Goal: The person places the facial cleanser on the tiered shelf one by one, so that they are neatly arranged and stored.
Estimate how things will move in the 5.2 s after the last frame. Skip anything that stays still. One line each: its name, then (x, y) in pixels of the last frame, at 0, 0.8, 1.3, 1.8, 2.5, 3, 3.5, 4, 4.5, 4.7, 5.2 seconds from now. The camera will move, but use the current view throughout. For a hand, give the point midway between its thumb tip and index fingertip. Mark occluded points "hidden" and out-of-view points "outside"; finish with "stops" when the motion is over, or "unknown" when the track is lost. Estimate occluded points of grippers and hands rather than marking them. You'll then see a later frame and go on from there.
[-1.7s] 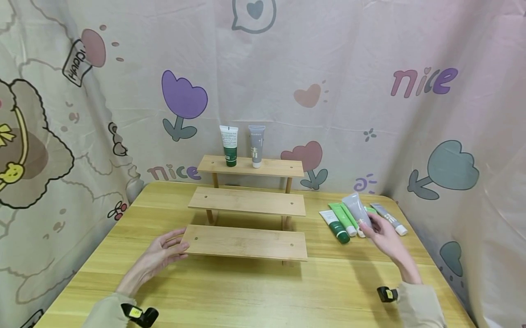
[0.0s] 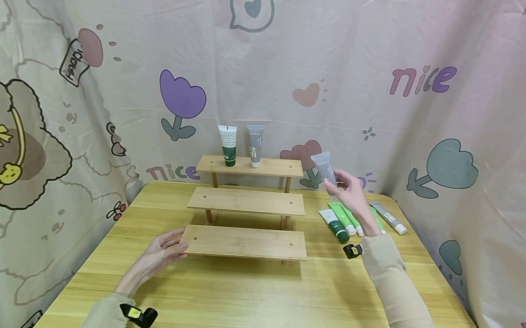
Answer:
gray cleanser tube: (325, 169) (315, 156) (311, 151) (306, 146) (294, 145) (287, 144) (283, 145) stops
right hand: (323, 177) (310, 163) (305, 155) (300, 148) (287, 148) (279, 147) (275, 147) (274, 148) (274, 149) (276, 151) (294, 163)

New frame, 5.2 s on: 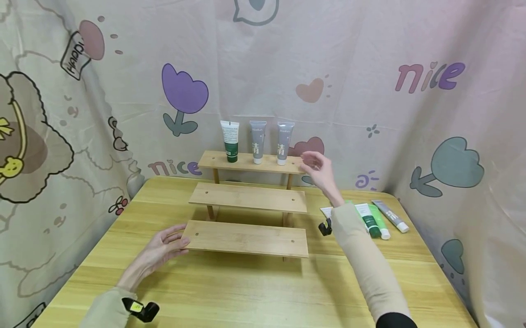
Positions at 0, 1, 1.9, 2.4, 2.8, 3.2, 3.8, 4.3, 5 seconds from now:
white and dark green cleanser tube: (327, 213) (327, 213) (327, 213) (335, 224) (335, 227) stops
right hand: (297, 160) (331, 214) (334, 229) (335, 231) stops

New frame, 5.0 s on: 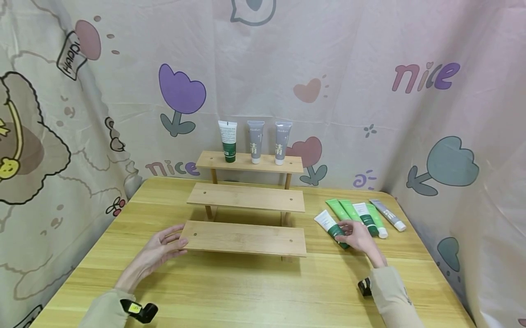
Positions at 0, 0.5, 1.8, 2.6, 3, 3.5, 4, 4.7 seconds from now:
white and dark green cleanser tube: (332, 228) (331, 226) (330, 205) (319, 195) (309, 190) (296, 186) (284, 183) (266, 181)
right hand: (333, 234) (334, 233) (330, 213) (317, 202) (306, 197) (291, 193) (278, 190) (259, 186)

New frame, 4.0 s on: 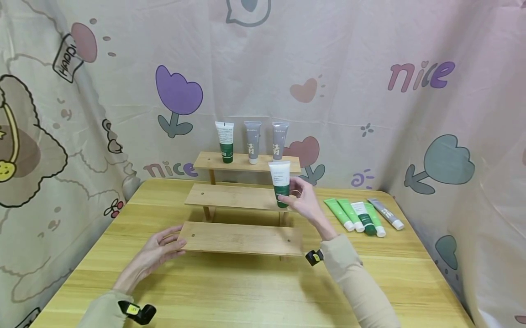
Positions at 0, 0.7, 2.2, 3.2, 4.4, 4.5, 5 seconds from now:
white and dark green cleanser tube: (281, 183) (263, 181) (232, 176) (221, 177) stops
right hand: (276, 190) (257, 187) (224, 180) (213, 182) (230, 188) (234, 189) (266, 195)

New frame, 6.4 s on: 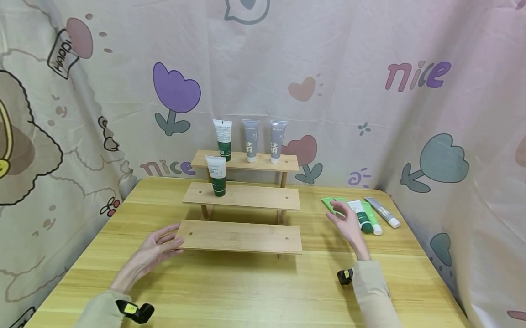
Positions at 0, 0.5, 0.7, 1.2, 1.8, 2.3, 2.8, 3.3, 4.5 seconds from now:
light green cleanser tube: (330, 205) (330, 205) (330, 205) (330, 205) (330, 205) (334, 212) (331, 217) stops
right hand: (326, 209) (330, 214) (330, 215) (330, 217) (331, 218) (335, 219) (335, 221) stops

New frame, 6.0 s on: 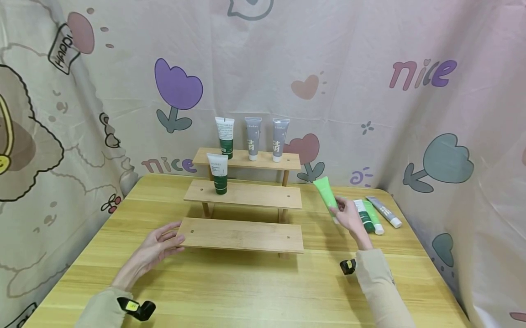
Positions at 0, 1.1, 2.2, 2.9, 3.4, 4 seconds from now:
light green cleanser tube: (327, 197) (307, 184) (286, 178) (271, 176) (263, 176) (255, 175)
right hand: (328, 204) (304, 191) (280, 184) (264, 181) (255, 180) (248, 180)

